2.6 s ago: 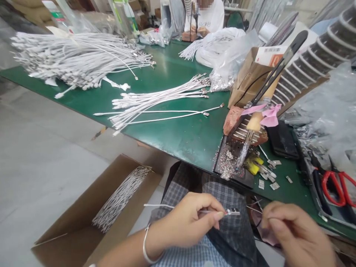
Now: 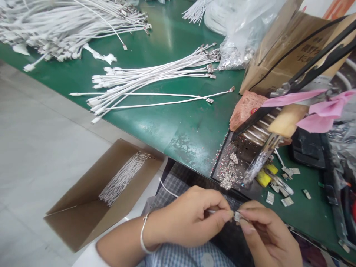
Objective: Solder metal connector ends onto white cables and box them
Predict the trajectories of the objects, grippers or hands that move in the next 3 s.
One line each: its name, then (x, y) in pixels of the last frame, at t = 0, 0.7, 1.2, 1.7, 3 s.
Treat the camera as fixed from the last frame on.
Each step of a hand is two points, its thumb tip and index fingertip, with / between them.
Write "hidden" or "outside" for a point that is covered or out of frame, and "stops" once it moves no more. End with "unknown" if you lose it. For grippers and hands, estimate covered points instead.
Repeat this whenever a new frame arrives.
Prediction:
white cable with metal connector: (207, 211) (209, 196) (211, 187) stops
left hand: (230, 216)/(227, 225) (225, 198)/(222, 209) (227, 189)/(225, 199) (229, 191)/(226, 201) (228, 192)/(227, 201)
right hand: (243, 222)/(239, 217) (246, 213)/(243, 214) (246, 200)/(243, 200) stops

